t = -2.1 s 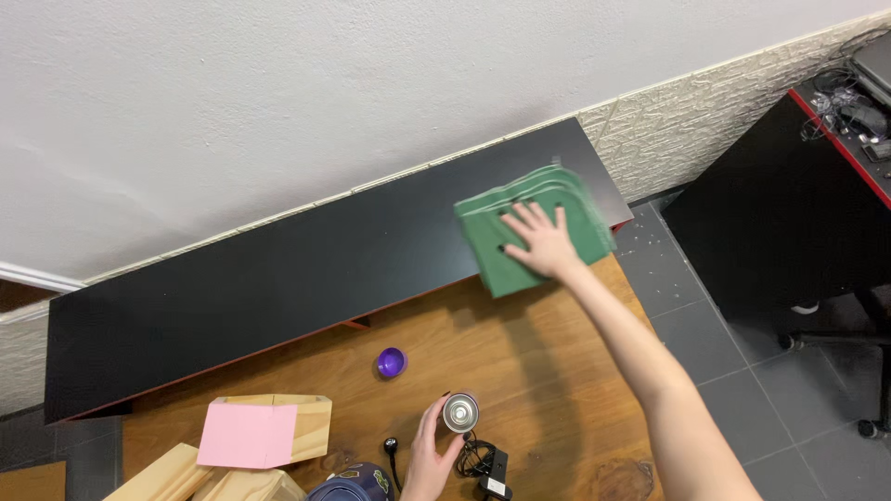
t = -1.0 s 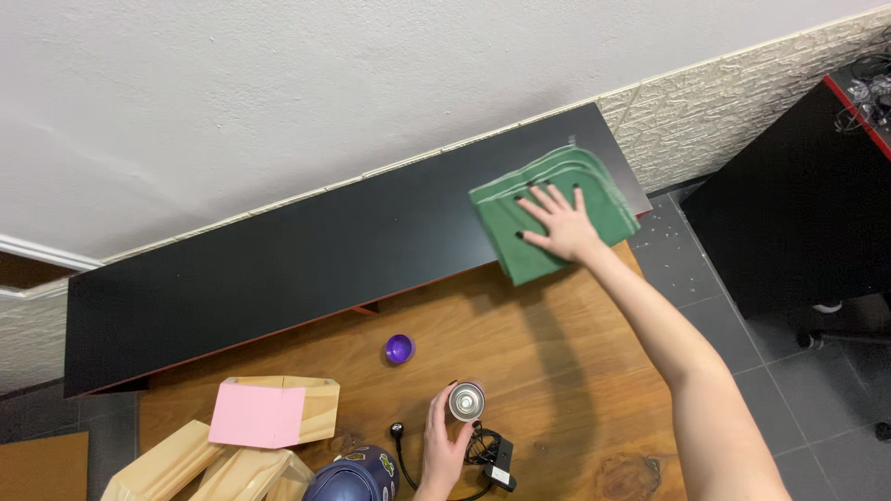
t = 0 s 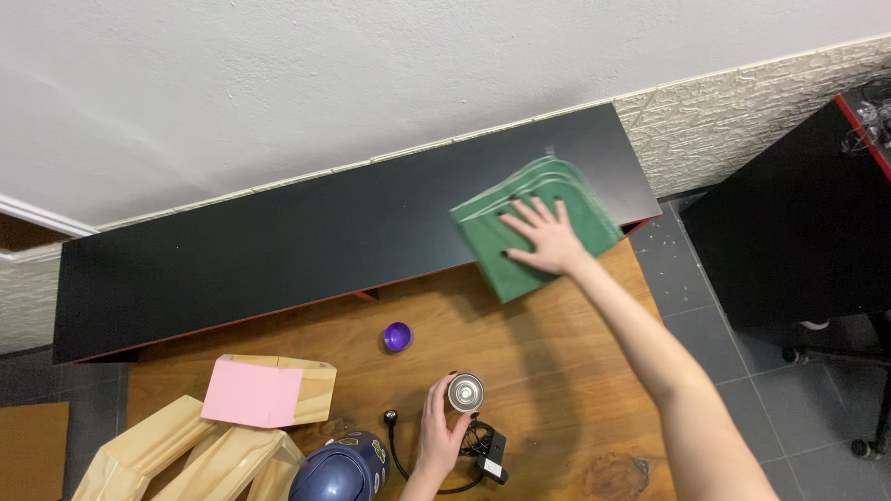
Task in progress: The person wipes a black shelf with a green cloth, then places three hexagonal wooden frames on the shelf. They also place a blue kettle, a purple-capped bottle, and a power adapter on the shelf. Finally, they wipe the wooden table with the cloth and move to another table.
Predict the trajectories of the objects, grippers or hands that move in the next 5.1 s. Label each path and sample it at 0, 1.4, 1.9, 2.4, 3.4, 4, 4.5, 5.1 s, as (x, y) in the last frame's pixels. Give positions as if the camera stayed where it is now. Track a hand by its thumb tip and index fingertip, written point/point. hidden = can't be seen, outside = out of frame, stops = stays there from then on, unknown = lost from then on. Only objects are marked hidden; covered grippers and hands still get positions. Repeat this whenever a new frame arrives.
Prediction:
green cloth: (536, 227) (522, 195) (392, 234) (450, 224) (384, 245) (286, 262) (346, 239) (241, 273)
left hand: (469, 410)/(451, 376) (463, 416)/(447, 381) (461, 417)/(445, 384) (451, 431)/(435, 391) outside outside outside outside
right hand: (504, 251)/(499, 214) (490, 196)/(499, 168) (367, 252)/(357, 224) (419, 238)/(417, 208) (354, 262)/(353, 231) (256, 284)/(252, 253) (312, 252)/(316, 221) (213, 303)/(210, 268)

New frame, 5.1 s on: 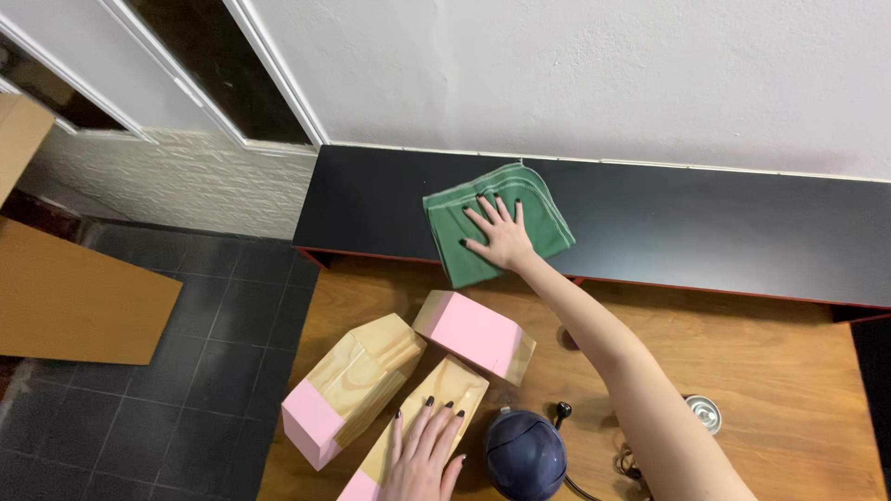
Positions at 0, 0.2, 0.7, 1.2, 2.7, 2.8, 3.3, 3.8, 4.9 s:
green cloth: (496, 223) (524, 242) (551, 189) (484, 235) (524, 225) (520, 212) (402, 213) (484, 207) (447, 205)
left hand: (463, 455)/(459, 417) (465, 456)/(461, 416) (463, 456)/(460, 419) (462, 457)/(459, 418) (418, 446)/(411, 405) (381, 431)/(367, 393) (358, 429)/(334, 394) stops
right hand: (464, 241)/(465, 208) (492, 262)/(492, 227) (513, 179)/(535, 157) (453, 260)/(453, 227) (489, 231)/(498, 202) (485, 216)/(499, 189) (367, 229)/(374, 199) (450, 214)/(459, 185) (413, 214)/(420, 186)

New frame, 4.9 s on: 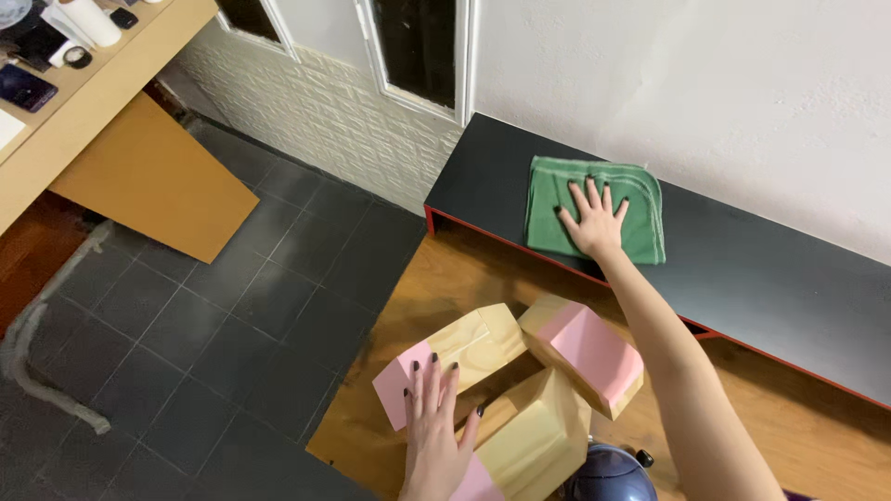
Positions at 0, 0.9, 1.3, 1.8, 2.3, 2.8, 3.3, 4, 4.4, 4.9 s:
green cloth: (596, 210) (526, 219) (538, 171) (472, 181) (565, 207) (489, 165) (566, 179) (615, 209) (602, 227) (749, 287)
right hand: (559, 209)/(571, 182) (504, 236)/(490, 214) (502, 175)/(512, 150) (437, 195)/(433, 171) (535, 217)/(534, 188) (442, 179)/(455, 147) (525, 187)/(534, 160) (571, 199)/(597, 176) (567, 242)/(565, 215) (707, 257)/(742, 249)

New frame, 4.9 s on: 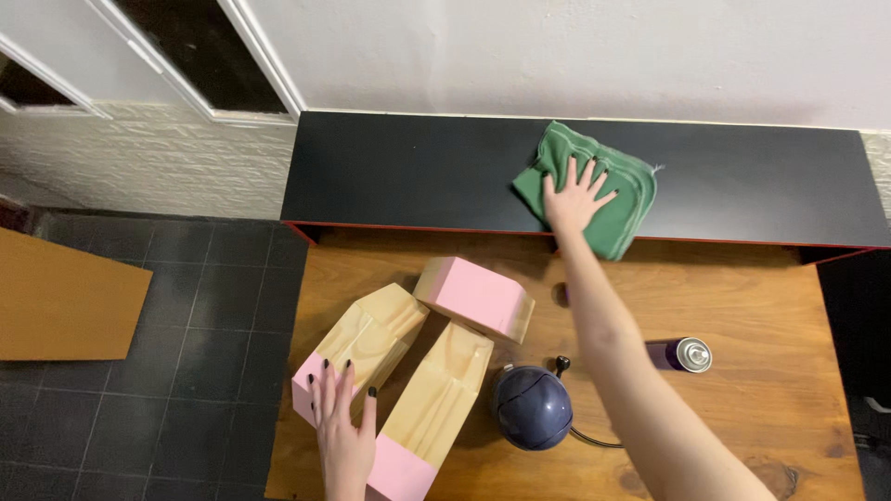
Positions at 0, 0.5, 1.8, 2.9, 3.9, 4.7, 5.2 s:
green cloth: (588, 188) (520, 199) (479, 161) (655, 166) (411, 174) (578, 190) (436, 175)
right hand: (546, 175)/(574, 157) (495, 229)/(484, 199) (449, 186)/(443, 153) (611, 158)/(633, 135) (380, 202)/(376, 168) (535, 172)/(564, 155) (394, 179)/(412, 150)

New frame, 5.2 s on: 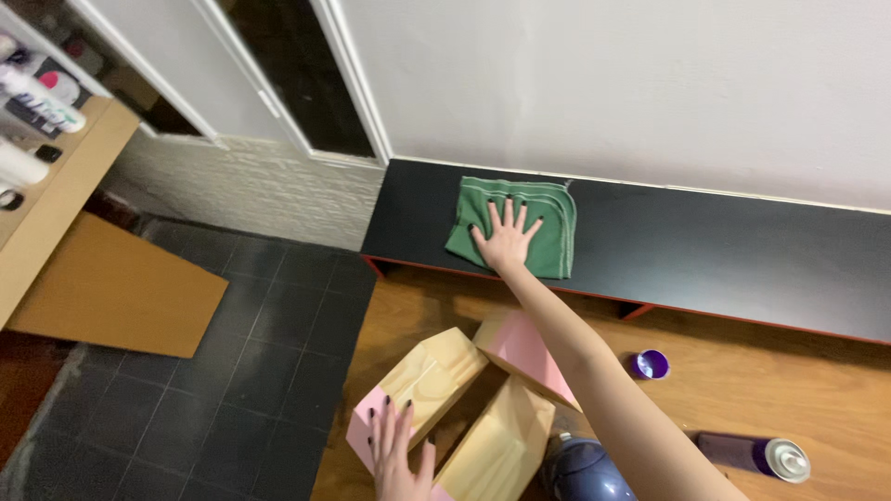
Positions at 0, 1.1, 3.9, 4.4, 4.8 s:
green cloth: (512, 227) (650, 224) (854, 271) (773, 285) outside
right hand: (471, 227)/(491, 201) (610, 222)/(623, 198) (821, 261)/(856, 238) (768, 306)/(753, 281) outside

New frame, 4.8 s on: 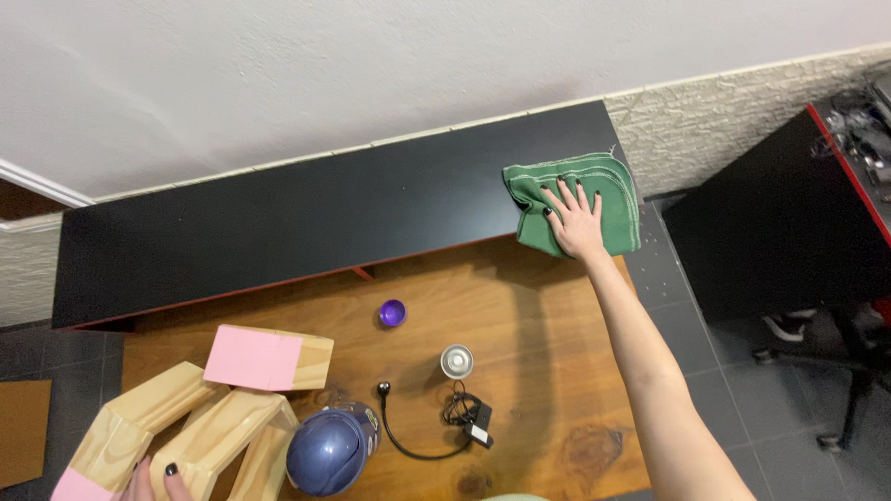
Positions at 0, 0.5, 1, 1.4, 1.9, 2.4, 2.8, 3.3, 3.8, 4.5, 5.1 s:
green cloth: (574, 205) (555, 286) (556, 351) (562, 354) (542, 363) (527, 382) (522, 391) stops
large pink and wood hexagonal frame: (223, 448) (223, 448) (223, 448) (223, 448) (223, 448) (223, 448) (223, 448) (220, 475) (224, 472) (113, 453) (249, 313)
right hand: (545, 211)/(541, 191) (579, 276)/(564, 268) (593, 339)/(584, 333) (567, 378)/(575, 344) (565, 397)/(543, 375) (504, 410)/(501, 385) (357, 455)/(342, 443) (234, 468)/(195, 437) (235, 455)/(183, 438) (144, 459)/(80, 486) (263, 369)/(197, 384)

